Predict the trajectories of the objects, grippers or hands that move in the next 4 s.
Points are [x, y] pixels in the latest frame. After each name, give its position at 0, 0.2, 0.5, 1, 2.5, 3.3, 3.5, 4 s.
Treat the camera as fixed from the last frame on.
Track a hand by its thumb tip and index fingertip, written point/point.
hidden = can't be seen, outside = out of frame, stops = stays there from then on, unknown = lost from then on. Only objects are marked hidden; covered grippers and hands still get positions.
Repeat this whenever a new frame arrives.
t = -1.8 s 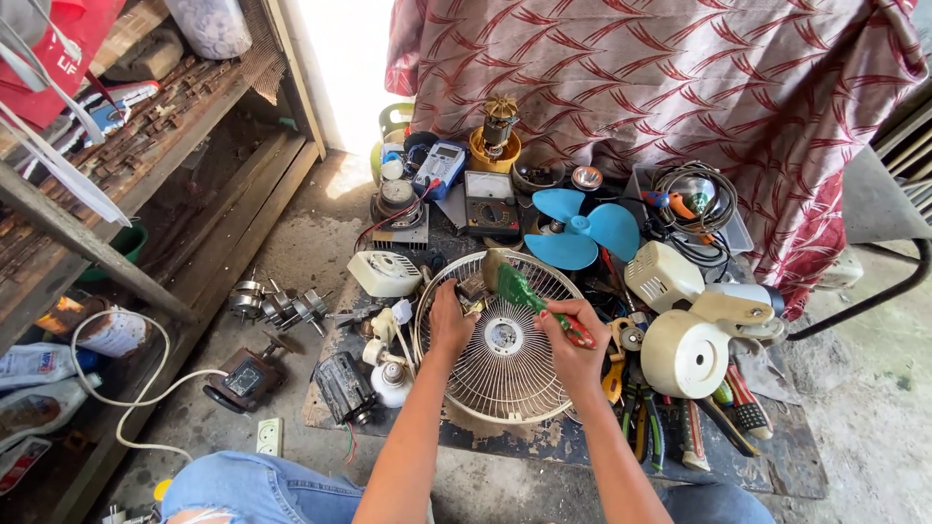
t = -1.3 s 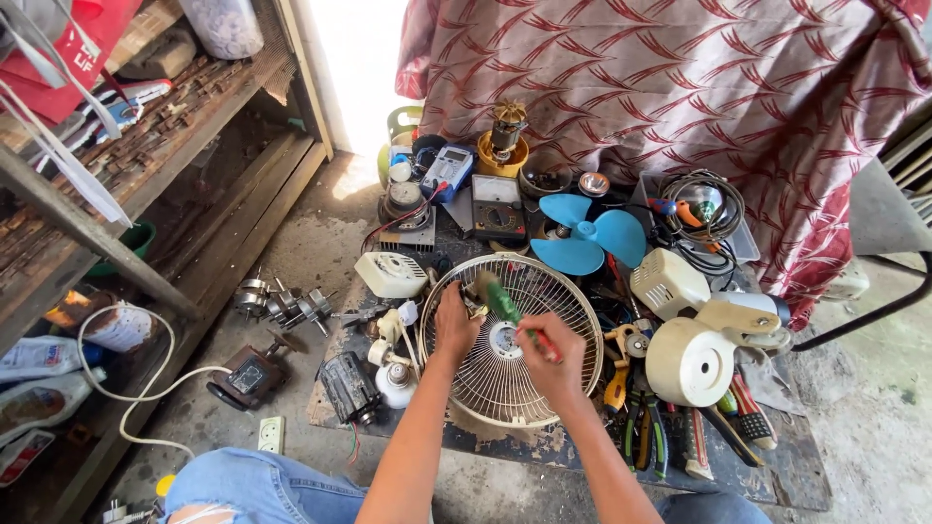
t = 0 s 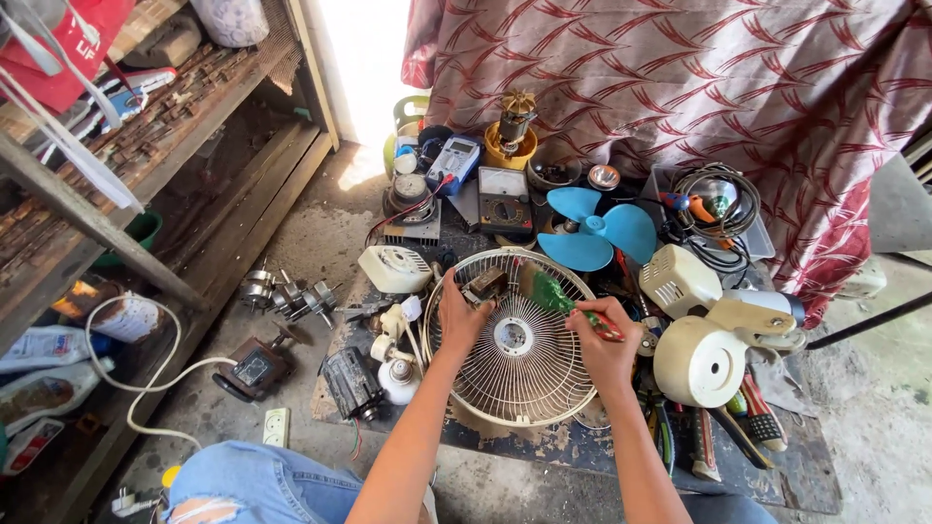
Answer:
green paintbrush with red handle tip: [562, 301] [578, 309] [565, 306] [568, 314] [564, 307] [544, 286] [522, 297] [553, 316]
left hand: [491, 301]/[449, 264] [483, 306]/[474, 265] [472, 315]/[476, 269] [487, 319]/[466, 285] stops
right hand: [576, 313]/[576, 306] [595, 324]/[596, 319] [580, 322]/[586, 319] [585, 324]/[588, 319] [580, 314]/[576, 305] [551, 296]/[552, 289] [537, 312]/[541, 306] [573, 328]/[576, 322]

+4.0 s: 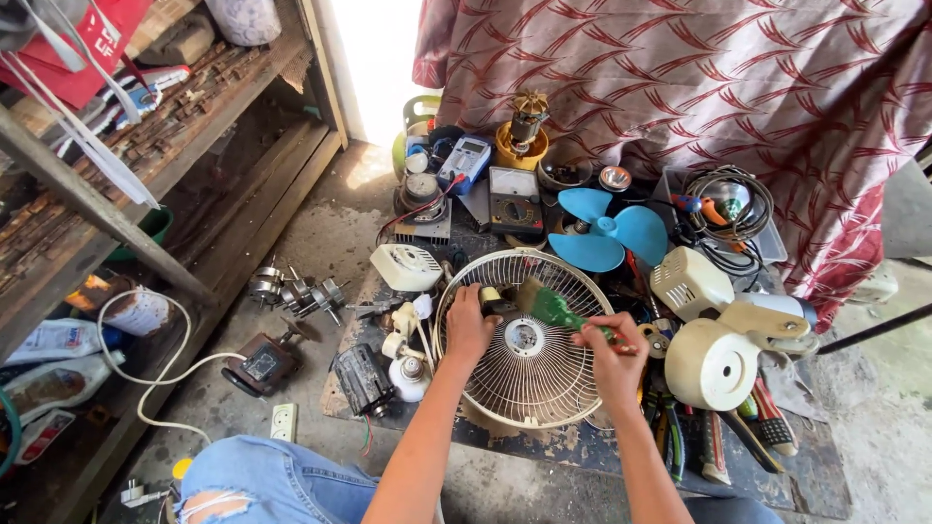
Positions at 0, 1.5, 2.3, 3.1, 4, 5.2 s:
green paintbrush with red handle tip: [564, 316] [550, 320] [536, 312] [541, 315] [544, 314] [550, 322]
right hand: [583, 329]/[587, 323] [561, 334]/[559, 333] [546, 326]/[546, 320] [548, 337]/[547, 336] [554, 329]/[554, 326] [557, 341]/[556, 341]

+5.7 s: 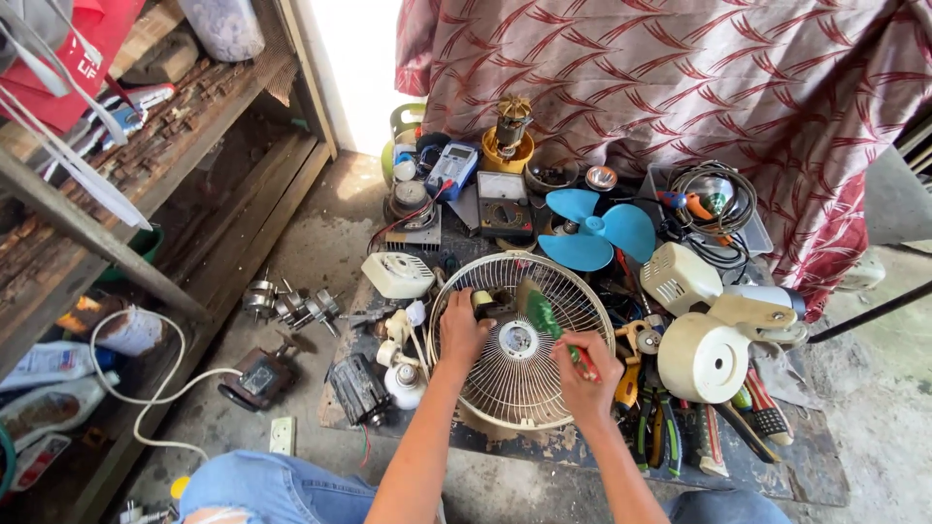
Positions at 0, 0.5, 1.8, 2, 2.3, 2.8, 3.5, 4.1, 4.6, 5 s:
green paintbrush with red handle tip: [550, 325] [544, 330] [526, 317] [538, 325] [550, 316] [532, 325] [535, 310] [518, 297] [510, 303] [527, 311]
right hand: [558, 341]/[559, 342] [552, 352]/[551, 352] [536, 339]/[534, 339] [547, 343]/[547, 343] [557, 333]/[558, 335] [534, 346]/[537, 346] [546, 325]/[545, 317] [524, 314]/[522, 311] [514, 328]/[513, 325] [534, 335]/[533, 331]

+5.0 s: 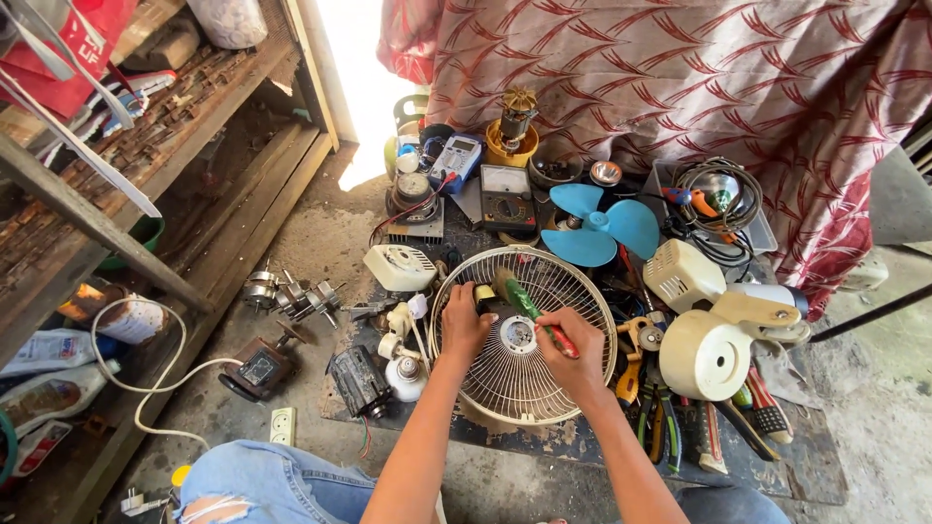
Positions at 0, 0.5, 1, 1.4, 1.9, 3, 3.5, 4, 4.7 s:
green paintbrush with red handle tip: [529, 306] [551, 313] [529, 320] [543, 316] [544, 321] [539, 324] [530, 323] [520, 321] [539, 320]
right hand: [535, 330]/[534, 326] [559, 325]/[558, 324] [538, 338]/[541, 341] [556, 332]/[557, 334] [558, 338]/[558, 339] [549, 342]/[550, 342] [542, 342]/[543, 342] [527, 341]/[531, 342] [551, 339]/[554, 340]

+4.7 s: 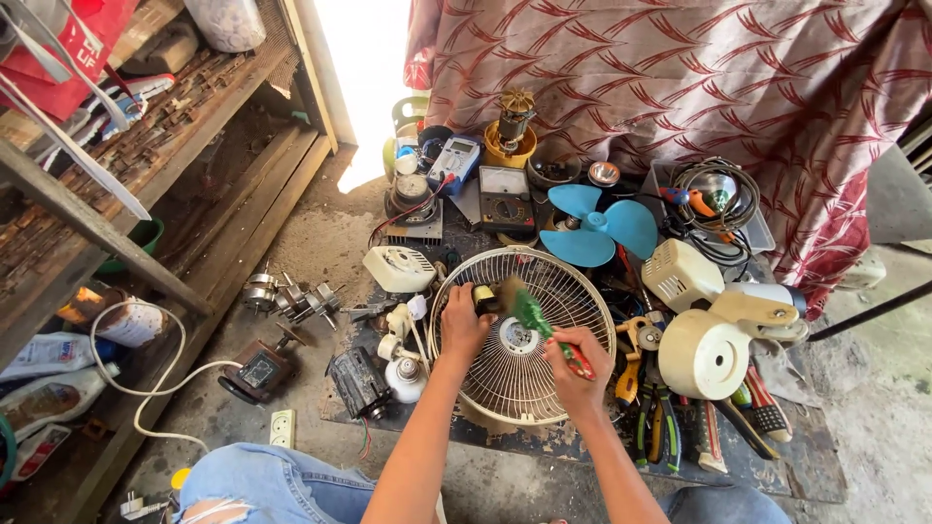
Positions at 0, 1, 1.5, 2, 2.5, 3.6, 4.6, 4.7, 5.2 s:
green paintbrush with red handle tip: [539, 320] [525, 293] [547, 307] [533, 316] [523, 306] [543, 299] [563, 307] [552, 304] [556, 309]
right hand: [550, 340]/[553, 340] [528, 306]/[530, 304] [562, 322]/[562, 319] [541, 331]/[543, 328] [530, 324]/[531, 321] [556, 313]/[556, 312] [580, 321]/[582, 318] stops

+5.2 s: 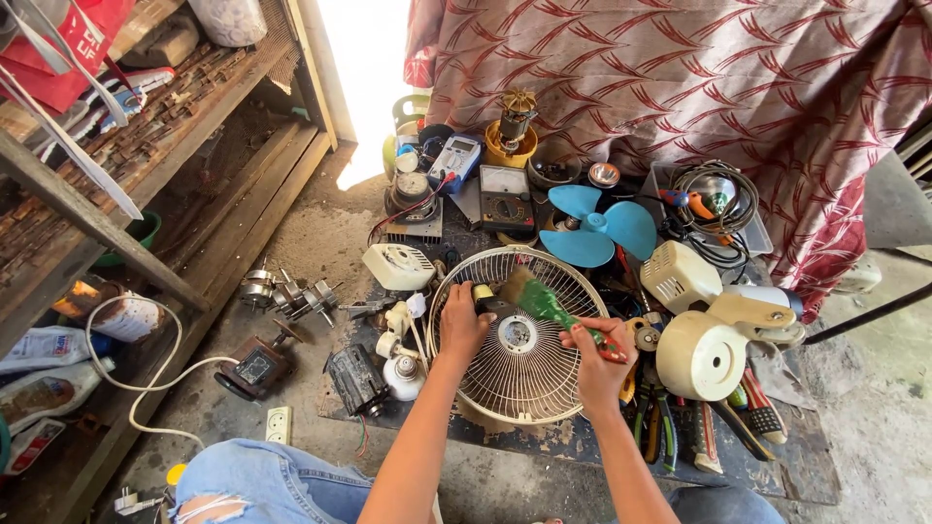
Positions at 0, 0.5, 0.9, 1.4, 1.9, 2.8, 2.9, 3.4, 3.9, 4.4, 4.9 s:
green paintbrush with red handle tip: [555, 310] [551, 312] [559, 313] [562, 312] [560, 310] [537, 301] [548, 297] [537, 292] [555, 310] [555, 318] [555, 322]
right hand: [576, 326]/[580, 325] [575, 329]/[577, 329] [581, 327]/[583, 324] [582, 322]/[586, 319] [579, 321]/[582, 318] [551, 314]/[553, 310] [561, 310]/[561, 307] [547, 308]/[547, 303] [568, 324]/[567, 321] [575, 331]/[578, 329] [573, 337]/[575, 334]

